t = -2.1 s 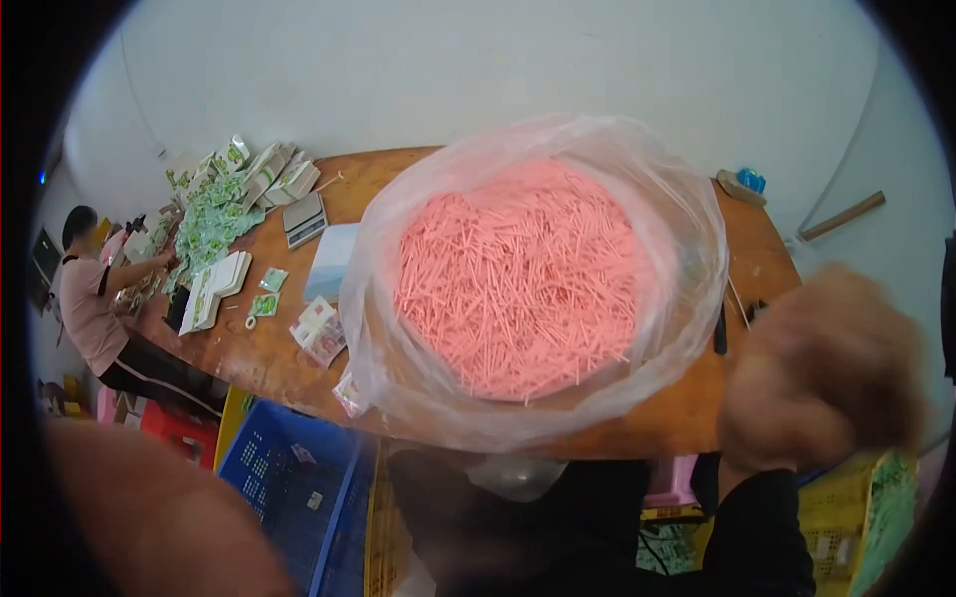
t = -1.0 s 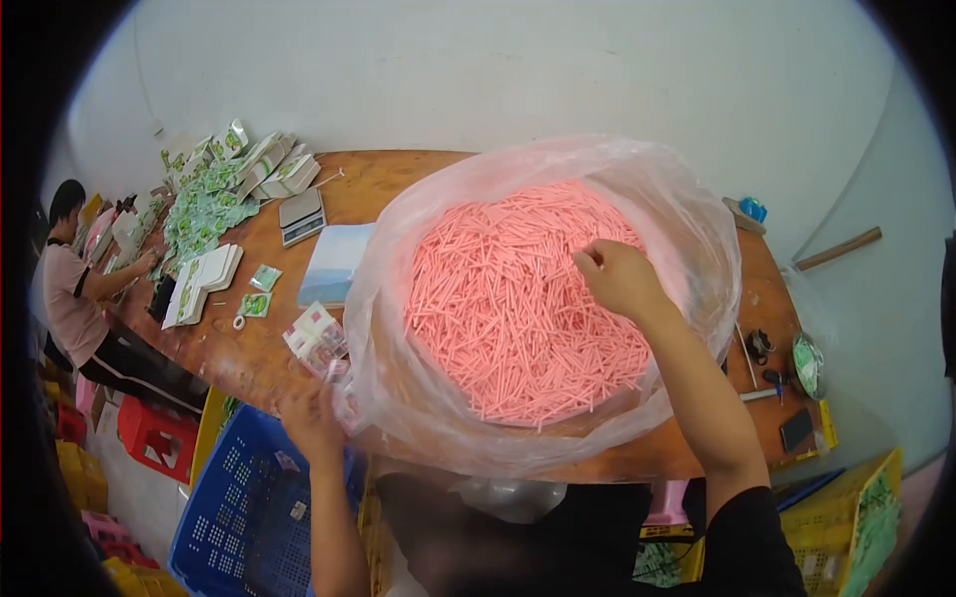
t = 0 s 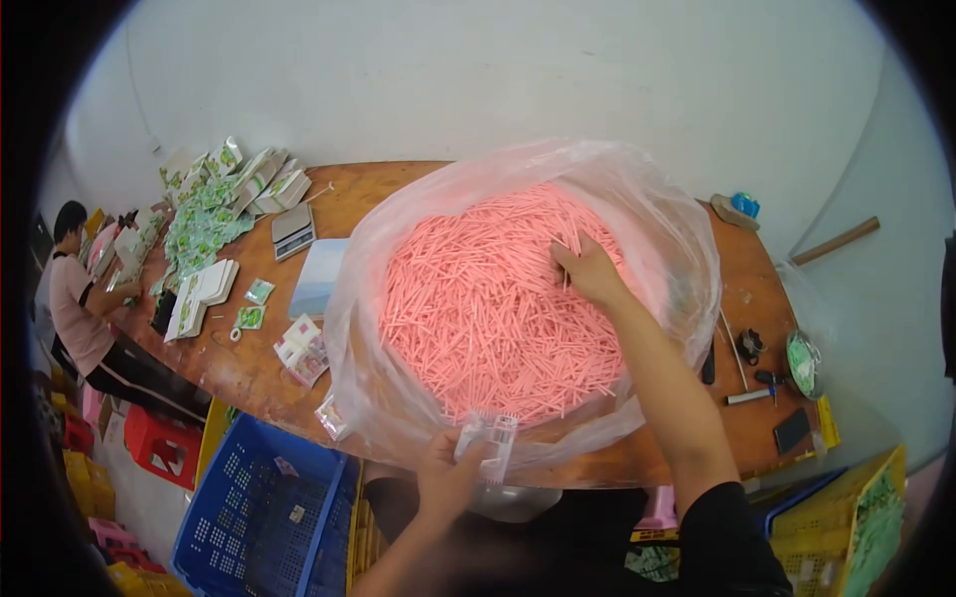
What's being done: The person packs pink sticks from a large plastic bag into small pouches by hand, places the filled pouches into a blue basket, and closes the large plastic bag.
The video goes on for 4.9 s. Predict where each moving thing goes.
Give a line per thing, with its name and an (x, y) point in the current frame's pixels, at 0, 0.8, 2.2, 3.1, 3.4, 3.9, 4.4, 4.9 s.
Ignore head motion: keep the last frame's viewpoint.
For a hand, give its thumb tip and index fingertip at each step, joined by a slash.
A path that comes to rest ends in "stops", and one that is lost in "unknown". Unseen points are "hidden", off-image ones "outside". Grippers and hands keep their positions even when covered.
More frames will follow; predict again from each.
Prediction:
small printed pouch: (487, 445) (495, 400) (465, 401) (522, 376) (527, 381) (520, 385) (532, 412) (532, 418)
bunch of pink sticks: (565, 266) (559, 306) (533, 272) (566, 312) (556, 333) (564, 337) (557, 395) (560, 389)
left hand: (480, 443)/(479, 438) (481, 386)/(503, 377) (452, 404)/(461, 405) (508, 373)/(512, 369) (510, 380)/(518, 369) (502, 388)/(510, 375) (516, 412)/(521, 394) (513, 422)/(518, 407)
right hand: (547, 246)/(554, 256) (567, 261)/(556, 287) (530, 280)/(544, 265) (587, 324)/(588, 310) (581, 342)/(583, 332) (593, 343)/(591, 338) (589, 400)/(586, 390) (591, 392)/(593, 385)

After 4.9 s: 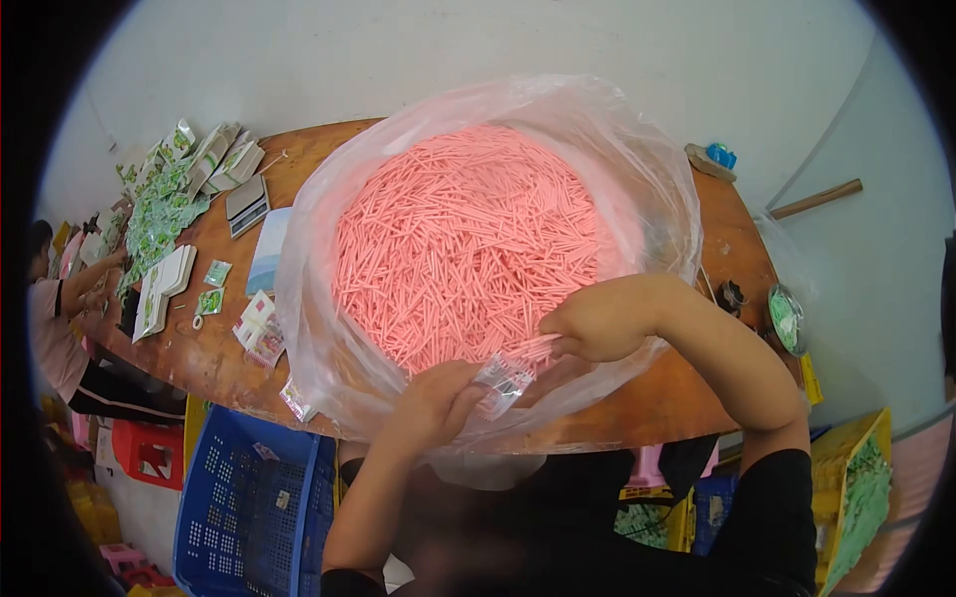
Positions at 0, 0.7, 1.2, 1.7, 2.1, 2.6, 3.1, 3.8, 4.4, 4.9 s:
small printed pouch: (502, 384) (503, 395) (502, 399) (490, 397) (493, 398) (478, 402) (481, 402) (489, 319) (489, 319) (462, 366)
bunch of pink sticks: (530, 351) (527, 371) (524, 375) (520, 376) (515, 374) (500, 377) (501, 384) hidden hidden hidden
left hand: (480, 391)/(485, 374) (483, 391)/(492, 363) (483, 395)/(488, 371) (481, 391)/(482, 391) (483, 396)/(484, 384) (471, 390)/(472, 370) (480, 398)/(476, 371) (480, 313)/(484, 309) (469, 310)/(475, 306) (445, 404)/(438, 392)
right hand: (564, 353)/(566, 345) (561, 374)/(561, 367) (559, 379)/(567, 373) (548, 385)/(553, 384) (540, 381)/(545, 375) (537, 381)/(540, 369) (524, 392)/(538, 375) (521, 237)/(513, 223) (495, 308)/(476, 296) (460, 385)/(450, 367)

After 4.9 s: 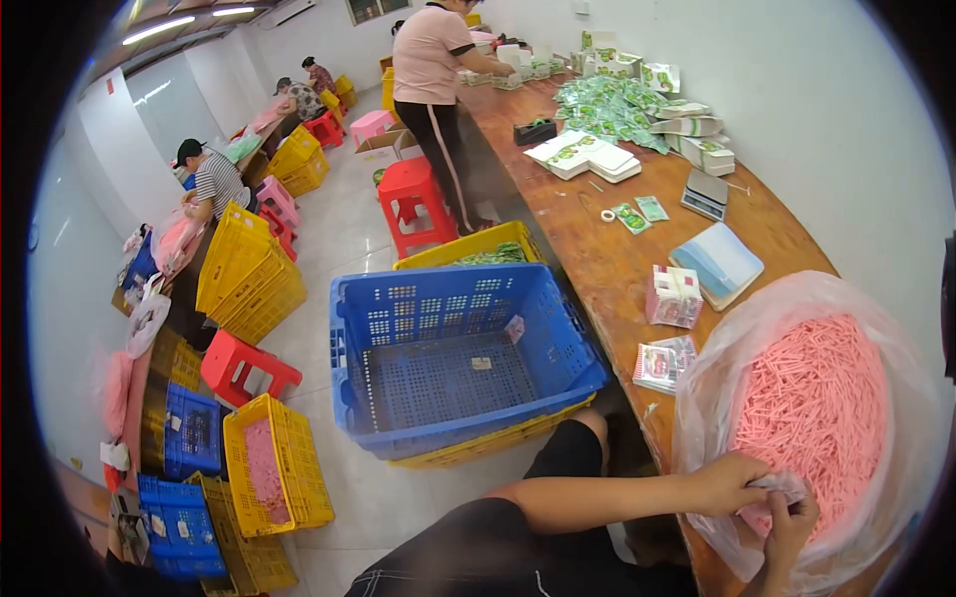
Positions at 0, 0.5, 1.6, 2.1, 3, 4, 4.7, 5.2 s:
small printed pouch: (780, 488) (692, 489) (512, 333) (500, 344) (511, 354) stops
small printed pouch: (657, 367) (657, 367) (657, 367) (657, 367) (657, 367) (653, 362) (664, 349) (724, 467)
blue plastic basket: (460, 358) (460, 358) (460, 358) (460, 358) (470, 353) (691, 424) stops
left hand: (762, 499)/(761, 488) (728, 499)/(738, 489) (532, 343)/(534, 335) (511, 338)/(506, 334) (516, 430)/(518, 423) (665, 369)/(666, 361) (677, 335)/(680, 328) (748, 441)/(747, 446)
right hand: (772, 498)/(780, 483) (738, 488)/(734, 489) (666, 542)/(676, 534) (647, 538)/(653, 526) (650, 529)/(657, 519) (789, 503)/(803, 486) (816, 477)/(827, 470) (841, 469)/(845, 469)

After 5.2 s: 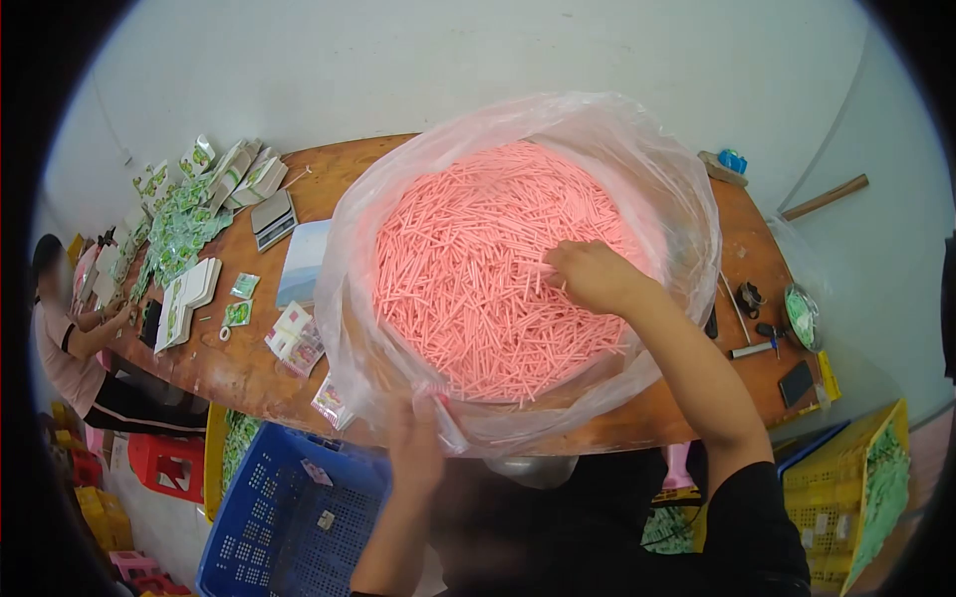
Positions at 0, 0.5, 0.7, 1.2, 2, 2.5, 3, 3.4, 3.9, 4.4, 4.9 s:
small printed pouch: (442, 418) (483, 418) (492, 410) (492, 417) (512, 417) (541, 360) (552, 389) (556, 394) (553, 384) (535, 364) (528, 343)
bunch of pink sticks: (544, 269) (572, 279) (573, 277) (601, 211) (590, 208) (588, 249) (575, 316) (582, 325) (569, 330) (538, 354) (529, 353)
left hand: (416, 396)/(426, 395) (484, 411)/(470, 374) (492, 409)/(487, 396) (484, 423)/(493, 421) (501, 421)/(507, 416) (530, 365)/(534, 357) (538, 389)/(550, 381) (539, 390)/(554, 385) (538, 382)/(549, 370) (526, 360)/(533, 345) (512, 345)/(516, 329)
right hand: (556, 273)/(562, 266) (584, 294)/(584, 269) (580, 292)/(576, 266) (593, 204)/(609, 211) (582, 200)/(602, 210) (589, 219)/(583, 239) (563, 297)/(557, 321) (573, 306)/(568, 328) (552, 325)/(552, 344) (535, 326)/(528, 314) (555, 300)/(553, 263)

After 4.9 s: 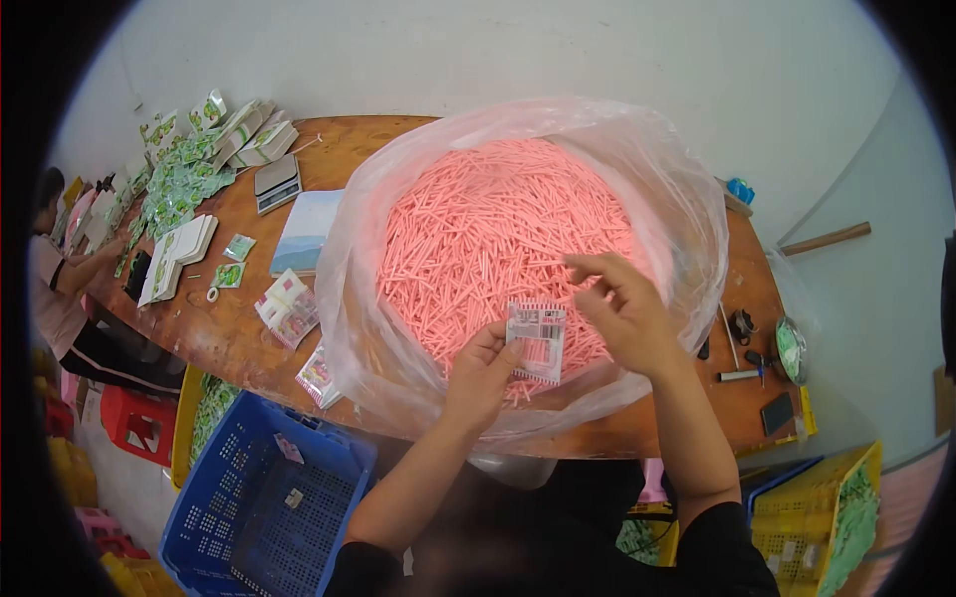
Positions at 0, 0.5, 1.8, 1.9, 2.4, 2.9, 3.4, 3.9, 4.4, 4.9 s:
small printed pouch: (535, 342) (506, 368) (296, 455) (291, 450) stops
small printed pouch: (320, 376) (320, 376) (320, 376) (320, 376) (320, 376) (320, 376) (323, 373) (476, 447) (478, 412) (489, 411)
left hand: (519, 342)/(524, 327) (487, 360)/(493, 353) (295, 454)/(297, 452) (292, 454)/(293, 451) (251, 412)/(249, 413) (315, 366)/(309, 369) (314, 386)/(306, 385) (466, 451)/(464, 427) (463, 423)/(471, 422) (471, 411)/(481, 408)
right hand: (572, 302)/(574, 265) (524, 361)/(516, 333) (521, 422)/(518, 412) (519, 418)/(518, 409) (518, 415)/(516, 409) (545, 424)/(543, 417) (637, 272)/(639, 275) (655, 245)/(649, 243) (637, 244)/(634, 239) (631, 239)/(640, 238)

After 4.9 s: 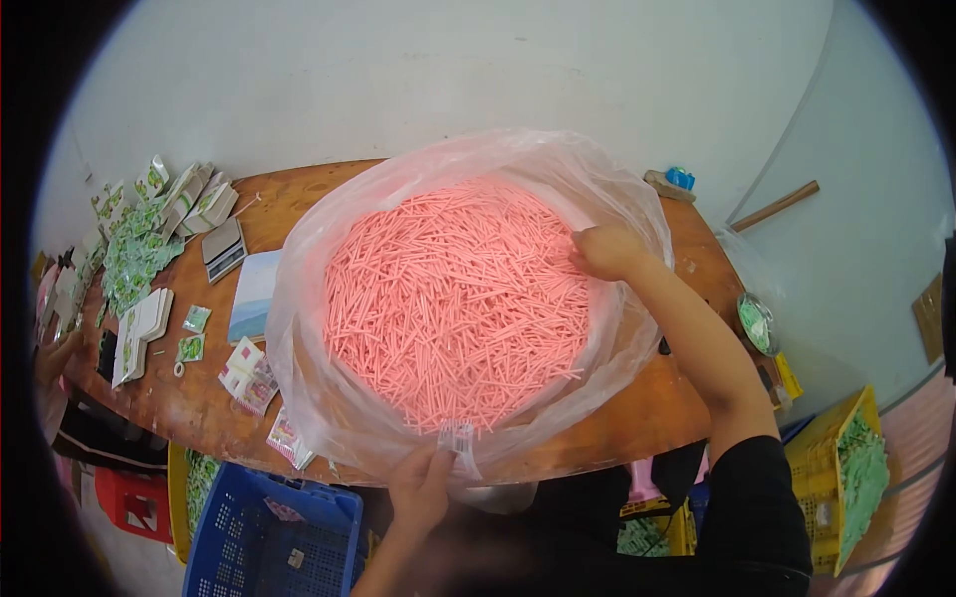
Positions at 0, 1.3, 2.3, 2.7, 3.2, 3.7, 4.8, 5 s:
small printed pouch: (460, 451) (496, 431) (493, 412) (474, 418) (461, 444) (273, 528) (434, 535) (438, 535)
bunch of pink sticks: (575, 254) (500, 371) (484, 395) (467, 427) hidden hidden hidden hidden
left hand: (443, 453)/(453, 448) (477, 440)/(485, 423) (473, 419)/(474, 404) (454, 416)/(458, 406) (460, 461)/(461, 446) (282, 537)/(278, 532) (417, 537)/(400, 518) (424, 537)/(408, 517)
right hand: (575, 256)/(585, 252) (489, 365)/(480, 381) (486, 366)/(479, 380) (478, 404)/(467, 384) (474, 425)/(469, 413) (543, 423)/(539, 419) (438, 518)/(417, 513) (446, 518)/(425, 514)

